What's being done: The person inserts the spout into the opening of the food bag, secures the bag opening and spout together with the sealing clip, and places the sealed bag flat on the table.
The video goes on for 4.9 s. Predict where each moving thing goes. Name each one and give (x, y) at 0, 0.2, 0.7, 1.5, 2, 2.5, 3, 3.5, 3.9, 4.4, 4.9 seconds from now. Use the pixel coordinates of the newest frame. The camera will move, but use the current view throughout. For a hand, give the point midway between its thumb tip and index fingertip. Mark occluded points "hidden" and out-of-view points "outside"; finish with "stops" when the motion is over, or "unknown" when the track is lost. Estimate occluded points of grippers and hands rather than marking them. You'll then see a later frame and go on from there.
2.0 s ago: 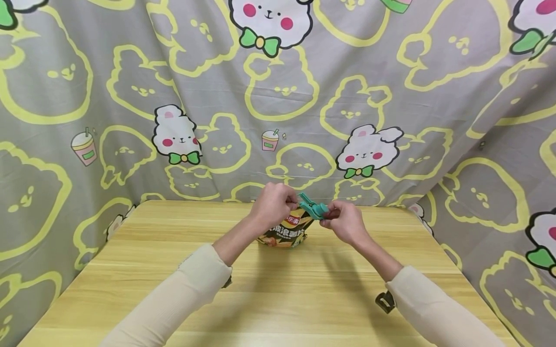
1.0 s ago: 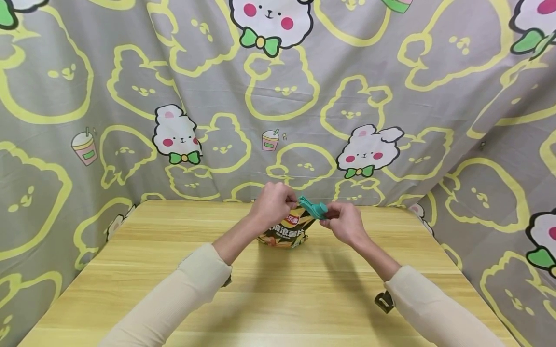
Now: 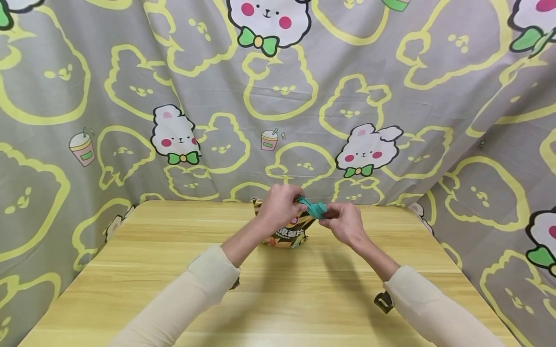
left hand: (308, 205) (307, 206) (306, 206) (306, 203) (305, 203) (306, 204) (308, 205) (309, 205) (306, 204) (295, 210) (286, 211)
right hand: (320, 218) (321, 218) (320, 218) (311, 218) (309, 213) (310, 213) (311, 213) (312, 210) (312, 210) (317, 213) (325, 215)

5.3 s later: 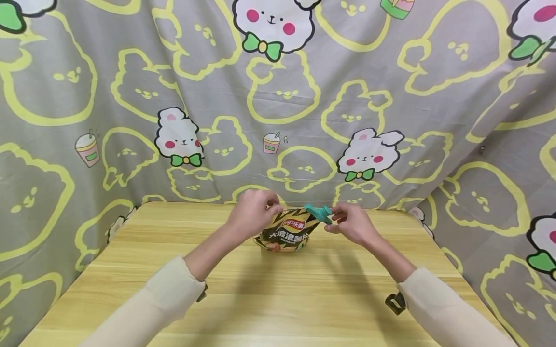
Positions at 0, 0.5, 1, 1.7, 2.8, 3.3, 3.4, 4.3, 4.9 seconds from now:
black and yellow chip bag: (285, 230) (285, 230) (285, 230) (286, 228) (285, 217) (285, 217) (285, 217) (289, 222) (290, 228)
teal sealing clip with spout: (319, 213) (319, 213) (319, 213) (319, 210) (314, 196) (314, 195) (315, 195) (315, 195) (314, 201)
left hand: (282, 210) (262, 200) (256, 220) (264, 233) (267, 222) (267, 220) (267, 220) (269, 221) (270, 224)
right hand: (329, 222) (330, 229) (323, 233) (309, 234) (305, 224) (306, 224) (306, 224) (313, 223) (314, 226)

